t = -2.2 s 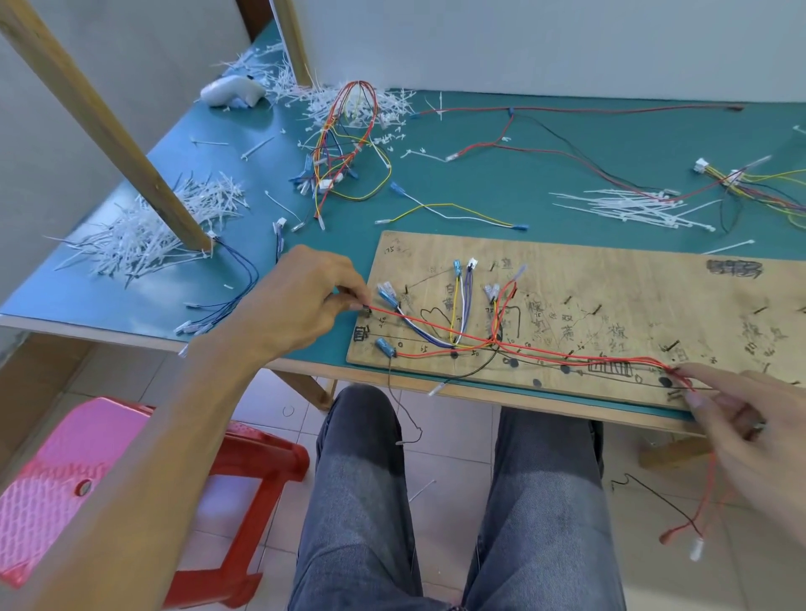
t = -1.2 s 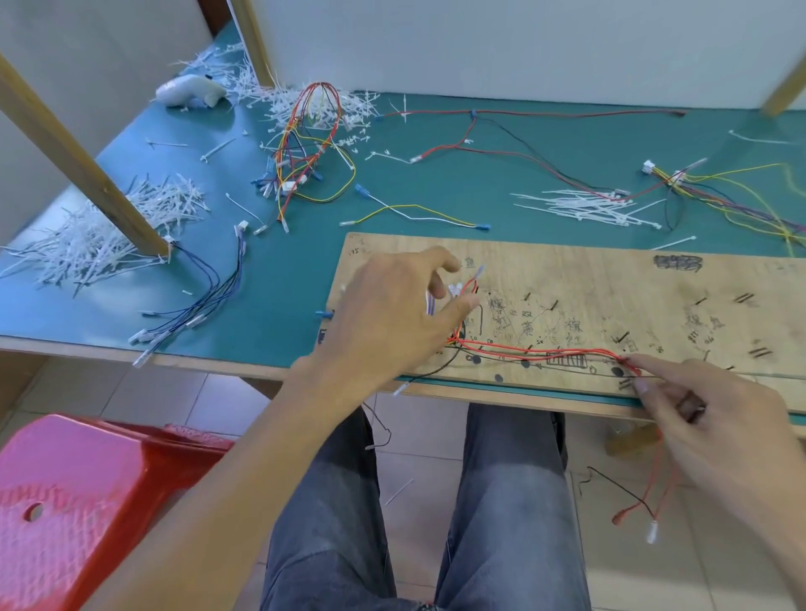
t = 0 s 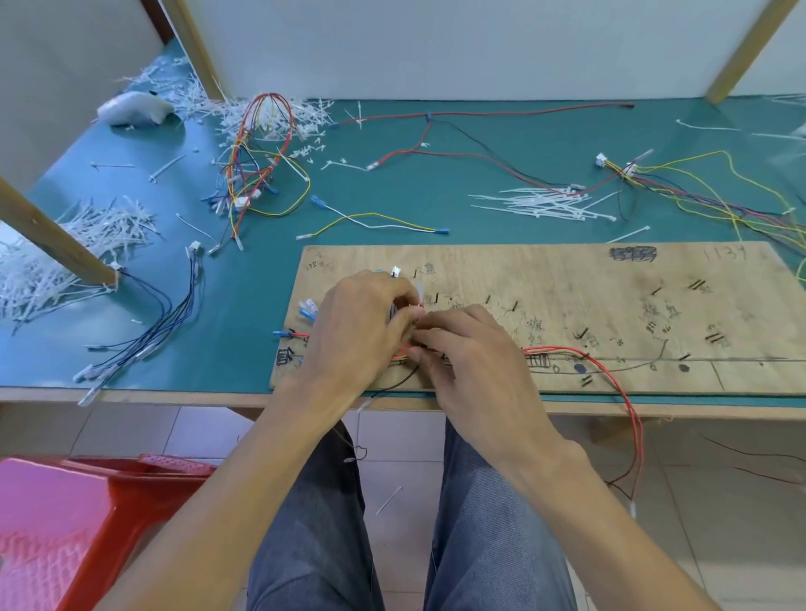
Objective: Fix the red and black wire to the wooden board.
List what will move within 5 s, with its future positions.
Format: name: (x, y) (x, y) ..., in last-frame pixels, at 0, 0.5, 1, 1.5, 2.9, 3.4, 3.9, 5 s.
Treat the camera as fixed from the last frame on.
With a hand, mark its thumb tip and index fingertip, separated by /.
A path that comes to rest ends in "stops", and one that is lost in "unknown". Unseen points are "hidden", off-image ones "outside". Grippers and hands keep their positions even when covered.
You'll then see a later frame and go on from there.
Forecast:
red and black wire: (529, 350) (530, 351) (530, 352) (536, 353) (515, 357) stops
left hand: (422, 308)/(416, 305) (405, 310)/(418, 289) (408, 313)/(405, 313) (408, 345)/(419, 311) (400, 378)/(420, 352) (392, 389)/(415, 349) (421, 402)/(414, 353) (434, 358)/(434, 357)
right hand: (417, 348)/(415, 341) (414, 356)/(416, 349) (420, 357)/(421, 354) (424, 356)/(421, 353) (604, 360)/(596, 361) (619, 381)/(602, 364) (633, 402)/(605, 382) (623, 380)/(595, 378)

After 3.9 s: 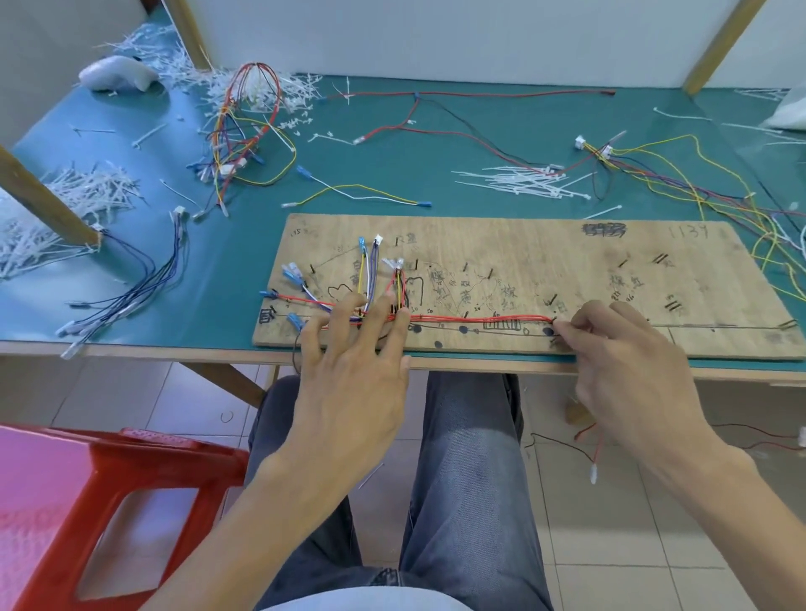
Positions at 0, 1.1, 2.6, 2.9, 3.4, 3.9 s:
left hand: (398, 359)/(393, 314) (412, 318)/(412, 316) (394, 365)/(402, 310) (411, 368)/(415, 323) (415, 375)/(415, 318) (412, 377)/(417, 332)
right hand: (595, 362)/(571, 344) (587, 342)/(562, 340) (590, 418)/(567, 344) (595, 431)/(570, 349) (566, 329)/(566, 331) (585, 362)/(555, 335)

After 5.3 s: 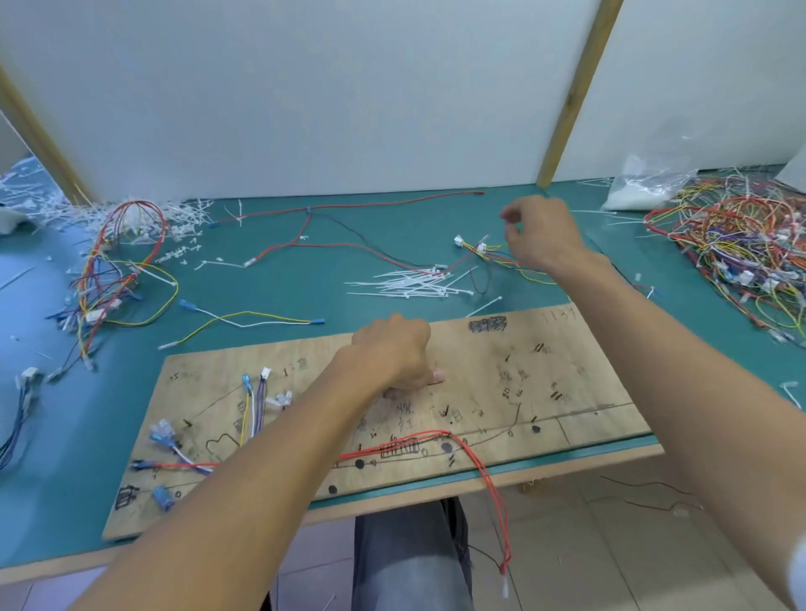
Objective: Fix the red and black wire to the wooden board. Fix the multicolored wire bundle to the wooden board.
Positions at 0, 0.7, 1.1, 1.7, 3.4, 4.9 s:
multicolored wire bundle with white connector: (611, 271) (611, 263) (706, 302) (551, 251) outside outside
left hand: (445, 373)/(410, 358) (444, 374)/(409, 362) (444, 374)/(409, 367) (525, 192)/(522, 231) (361, 245)/(363, 307) unknown
right hand: (511, 229)/(503, 218) (556, 141)/(557, 164) (530, 164)/(534, 167) (528, 248)/(534, 237) outside (268, 472)/(323, 509)

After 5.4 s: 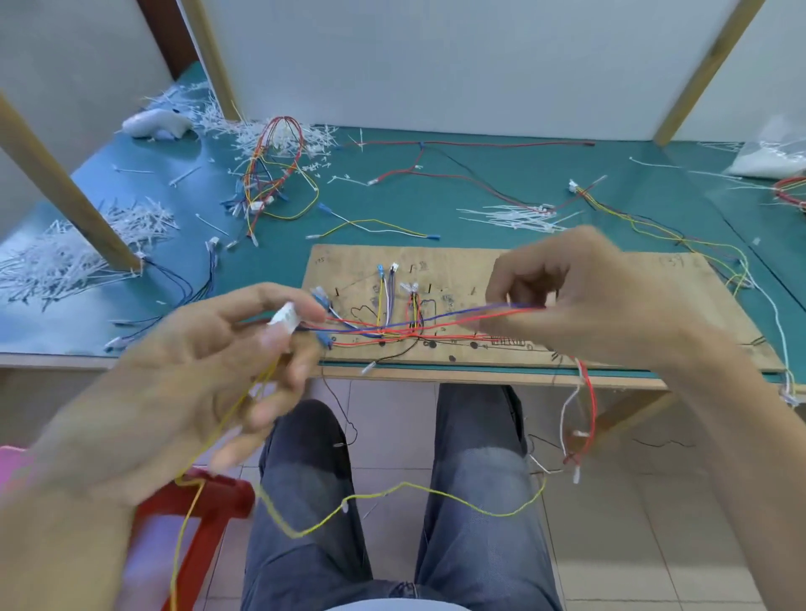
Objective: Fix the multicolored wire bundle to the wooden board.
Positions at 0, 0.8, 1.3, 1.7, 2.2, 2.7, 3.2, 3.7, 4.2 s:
multicolored wire bundle with white connector: (460, 316) (372, 381) (366, 334) (369, 355) (332, 334) (337, 332) (358, 337) (354, 334) (404, 339)
left hand: (295, 326)/(320, 311) (288, 306)/(301, 296) (273, 306)/(282, 295) (278, 314)/(286, 302) (289, 315)/(290, 301) (297, 316)/(300, 309) (299, 321)/(292, 314) (296, 317)/(295, 312) (304, 319)/(298, 314)
right hand: (466, 319)/(505, 320) (391, 392)/(401, 404) (434, 358)/(418, 320) (461, 320)/(467, 305) (321, 323)/(327, 332) (336, 304)/(346, 313) (361, 319)/(371, 324) (343, 332)/(367, 332) (495, 340)/(491, 335)

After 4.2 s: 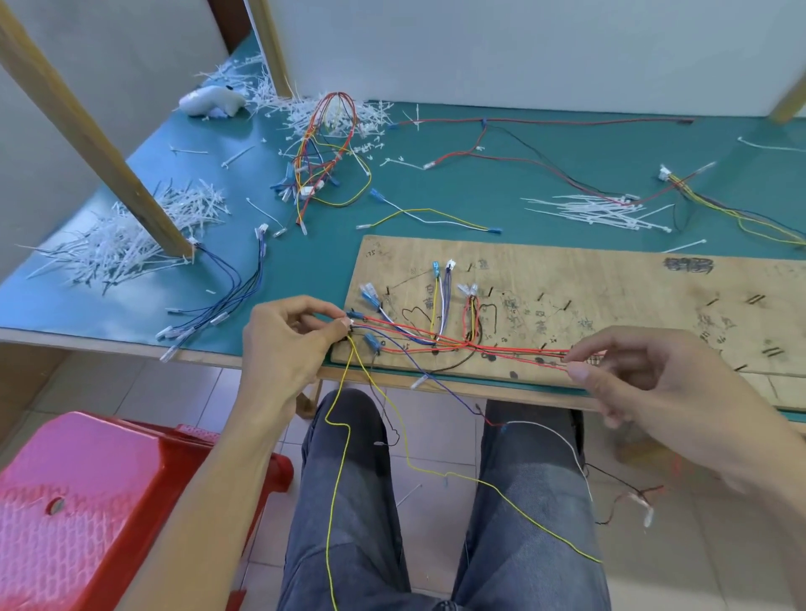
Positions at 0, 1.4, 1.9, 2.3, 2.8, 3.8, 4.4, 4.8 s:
multicolored wire bundle with white connector: (460, 353) (463, 348) (458, 347) (472, 349) (484, 350) (484, 348) (484, 348) (494, 348)
left hand: (350, 320)/(345, 314) (515, 404)/(522, 344) (506, 416)/(516, 352) (532, 452)/(563, 380) (558, 473)/(567, 467) (521, 427)/(531, 426) (500, 421)/(512, 419) (471, 311)/(476, 304)
right hand: (573, 369)/(566, 359) (614, 314)/(610, 324) (572, 288)/(568, 299) (580, 300)/(574, 303) (580, 307)/(553, 307) (580, 303)/(560, 297) (548, 341)/(540, 335) (522, 355)/(521, 339)

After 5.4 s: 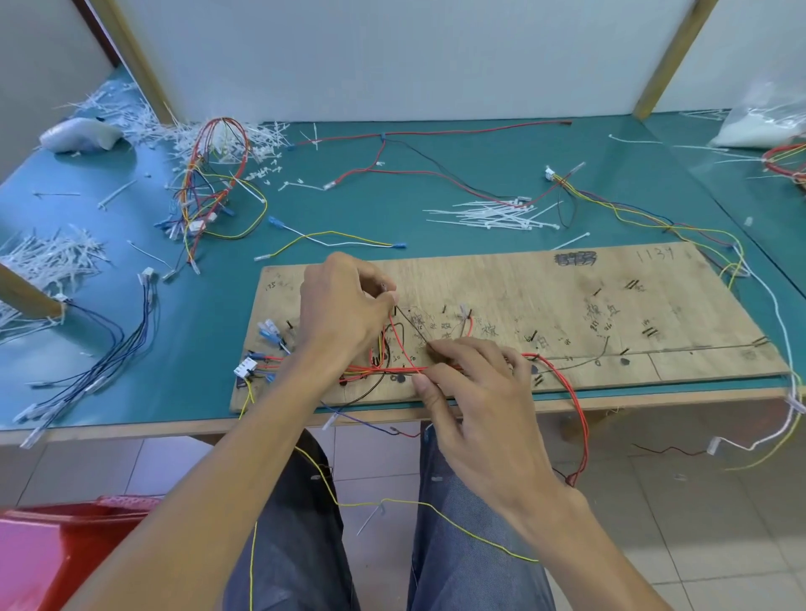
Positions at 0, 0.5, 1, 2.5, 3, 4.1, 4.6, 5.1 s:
multicolored wire bundle with white connector: (397, 370) (395, 370) (394, 371) (385, 371) (385, 373) (369, 372) stops
left hand: (395, 291)/(394, 291) (395, 307)/(403, 286) (393, 308)/(404, 298) (440, 409)/(446, 357) (450, 398)/(451, 336) (424, 442)/(456, 361) (410, 447)/(454, 366) (421, 449)/(454, 372)
right hand: (423, 374)/(423, 382) (436, 380)/(428, 374) (450, 391)/(439, 380) (558, 443)/(556, 431) (538, 391)/(543, 369) (434, 487)/(428, 461) (416, 473)/(414, 471) (434, 448)/(428, 461)

